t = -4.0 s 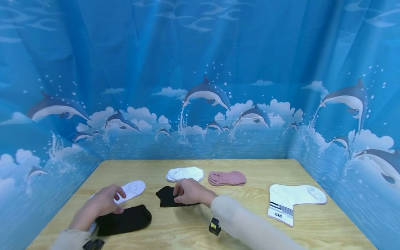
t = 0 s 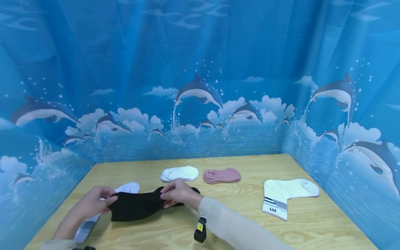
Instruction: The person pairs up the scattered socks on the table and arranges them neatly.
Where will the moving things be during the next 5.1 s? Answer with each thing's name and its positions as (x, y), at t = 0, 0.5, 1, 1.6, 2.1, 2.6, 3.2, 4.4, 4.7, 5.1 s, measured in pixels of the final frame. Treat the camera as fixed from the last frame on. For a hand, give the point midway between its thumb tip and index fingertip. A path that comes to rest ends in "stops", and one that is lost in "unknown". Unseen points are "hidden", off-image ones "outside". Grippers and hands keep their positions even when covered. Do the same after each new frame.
black ankle sock: (136, 206) (140, 204) (146, 201) (152, 198) (158, 194) (165, 192) (170, 191) (175, 192) stops
left hand: (116, 199) (119, 196) (126, 192) (132, 189) (139, 185) (146, 182) (153, 182) (157, 183) stops
right hand: (159, 197) (163, 196) (168, 196) (174, 193) (179, 189) (184, 187) (189, 185) (195, 186) stops

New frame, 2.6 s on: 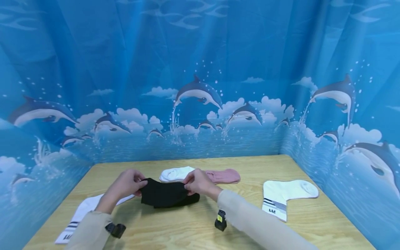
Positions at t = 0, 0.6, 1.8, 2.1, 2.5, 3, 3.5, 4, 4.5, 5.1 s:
black ankle sock: (164, 193) (169, 192) (174, 192) (174, 192) (175, 193) stops
left hand: (145, 183) (151, 183) (156, 184) (156, 185) (156, 185) (156, 186) stops
right hand: (183, 188) (188, 186) (194, 187) stops

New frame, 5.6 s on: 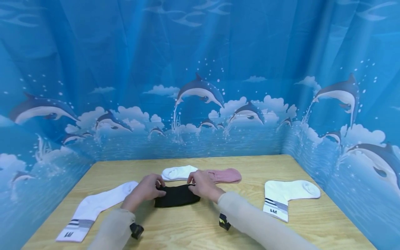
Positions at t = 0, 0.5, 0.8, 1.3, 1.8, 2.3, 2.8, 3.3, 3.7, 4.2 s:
left hand: (164, 191) (166, 197) (165, 198) (163, 199) (161, 200) (162, 199) (185, 195) (218, 197) (245, 199) (265, 206)
right hand: (188, 187) (187, 197) (189, 199) (191, 199) (189, 200) (188, 199) (215, 185) (267, 184) (291, 181) (302, 182)

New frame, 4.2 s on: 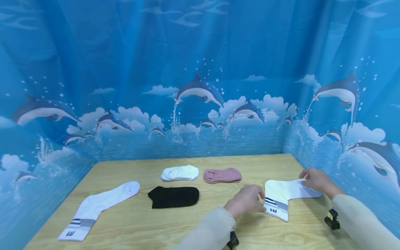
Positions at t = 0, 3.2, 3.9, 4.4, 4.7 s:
white crew sock with black stripes: (285, 190) (275, 192) (271, 189) (267, 188) (264, 188)
left hand: (265, 206) (250, 200) (243, 198) (238, 198) (236, 197)

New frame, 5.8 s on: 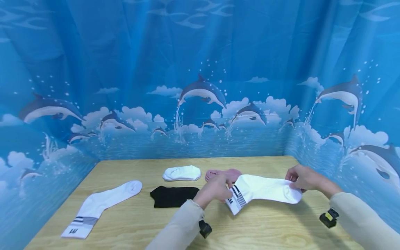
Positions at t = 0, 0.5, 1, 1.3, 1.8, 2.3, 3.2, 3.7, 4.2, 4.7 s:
white crew sock with black stripes: (259, 187) (257, 188) (253, 188) (250, 188) (247, 189) (245, 189) (240, 191) (237, 193) (233, 195) (232, 197)
left hand: (228, 195) (226, 194) (221, 195) (219, 195) (217, 195) (214, 194) (209, 196) (205, 199) (202, 200) (202, 203)
right hand: (289, 185) (287, 186) (283, 185) (280, 185) (277, 186) (274, 185) (269, 187) (265, 189) (260, 190) (259, 192)

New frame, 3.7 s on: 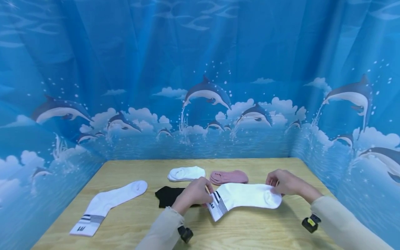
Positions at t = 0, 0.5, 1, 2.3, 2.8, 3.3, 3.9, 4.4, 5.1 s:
left hand: (210, 200) (207, 201) (206, 203) (206, 206) stops
right hand: (270, 191) (265, 192) (265, 194) (266, 197) (266, 197) (267, 199) (268, 200) stops

